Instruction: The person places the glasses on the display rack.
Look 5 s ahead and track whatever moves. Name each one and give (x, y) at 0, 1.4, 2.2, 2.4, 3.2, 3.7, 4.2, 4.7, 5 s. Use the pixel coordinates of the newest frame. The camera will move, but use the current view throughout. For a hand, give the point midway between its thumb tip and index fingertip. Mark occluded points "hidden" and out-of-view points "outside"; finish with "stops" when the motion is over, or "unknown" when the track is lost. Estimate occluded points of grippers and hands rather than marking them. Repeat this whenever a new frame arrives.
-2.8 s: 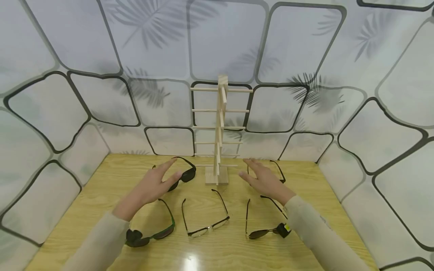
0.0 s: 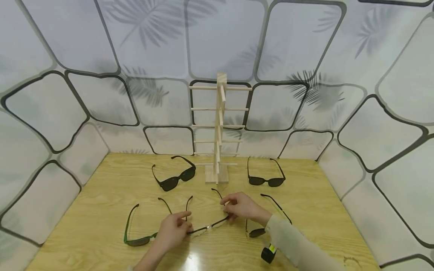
clear-lens eyeglasses with thin black frame: (209, 224) (213, 200) (218, 180) (218, 178) (219, 172) stops
left hand: (190, 217) (194, 183) (199, 167) (200, 167) (202, 163) stops
right hand: (222, 206) (233, 185) (237, 167) (237, 165) (235, 161) stops

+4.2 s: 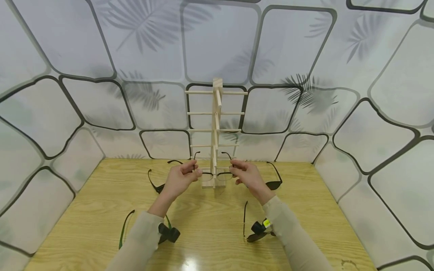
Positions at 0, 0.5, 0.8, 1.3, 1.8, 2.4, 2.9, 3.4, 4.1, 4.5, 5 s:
left hand: (199, 165) (199, 165) (199, 165) (194, 165) (179, 179) (149, 198) (126, 210) (120, 223) stops
right hand: (230, 164) (230, 164) (230, 164) (234, 162) (230, 167) (199, 189) (181, 206) (173, 217) (168, 221) stops

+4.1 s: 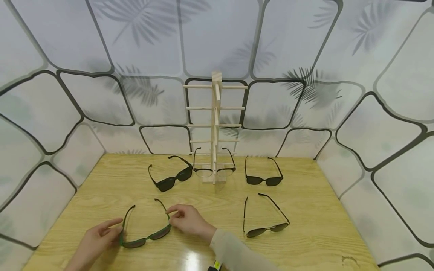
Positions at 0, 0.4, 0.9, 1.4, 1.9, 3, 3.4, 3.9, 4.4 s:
green-framed sunglasses: (147, 236) (147, 237) (146, 234) (150, 224) (157, 211) (179, 189) (188, 182) (200, 180) (207, 175)
left hand: (122, 222) (122, 222) (121, 219) (126, 208) (133, 194) (156, 168) (166, 163) (178, 159) (185, 156)
right hand: (167, 217) (167, 217) (167, 214) (170, 202) (179, 190) (204, 171) (214, 167) (225, 165) (232, 161)

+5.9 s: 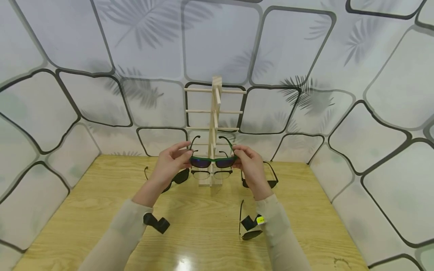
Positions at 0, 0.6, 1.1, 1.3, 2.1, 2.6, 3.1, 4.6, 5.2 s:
left hand: (191, 147) (191, 148) (191, 148) (191, 148) (192, 149) (186, 152) (191, 175) (242, 222) (244, 225)
right hand: (233, 149) (230, 150) (230, 150) (230, 149) (230, 150) (237, 153) (252, 170) (280, 208) (278, 215)

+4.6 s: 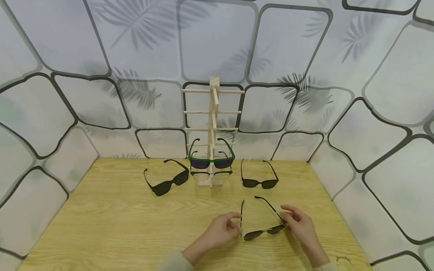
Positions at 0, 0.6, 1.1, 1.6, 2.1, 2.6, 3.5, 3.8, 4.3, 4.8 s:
metal-framed aviator sunglasses: (264, 230) (266, 229) (266, 229) (265, 227) (263, 219) (261, 215) (251, 199) (246, 192) (230, 179) (221, 164)
left hand: (243, 223) (245, 225) (245, 225) (243, 219) (240, 209) (236, 202) (223, 188) (214, 181) (197, 167) (191, 154)
right hand: (281, 208) (279, 214) (280, 214) (280, 211) (280, 205) (282, 202) (274, 185) (268, 178) (254, 166) (246, 153)

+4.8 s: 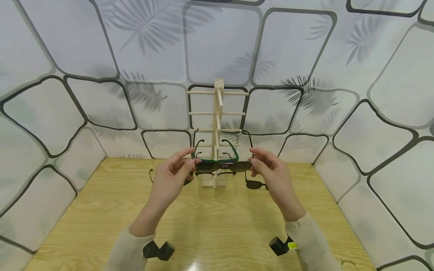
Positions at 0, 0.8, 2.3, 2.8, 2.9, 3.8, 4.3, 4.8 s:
metal-framed aviator sunglasses: (224, 164) (221, 153) (218, 146) stops
left hand: (195, 155) (195, 146) (194, 141) (194, 140) (194, 140) (194, 140) (194, 140) (192, 150)
right hand: (250, 154) (246, 145) (241, 141) (241, 141) (241, 141) (240, 141) (240, 141) (248, 145)

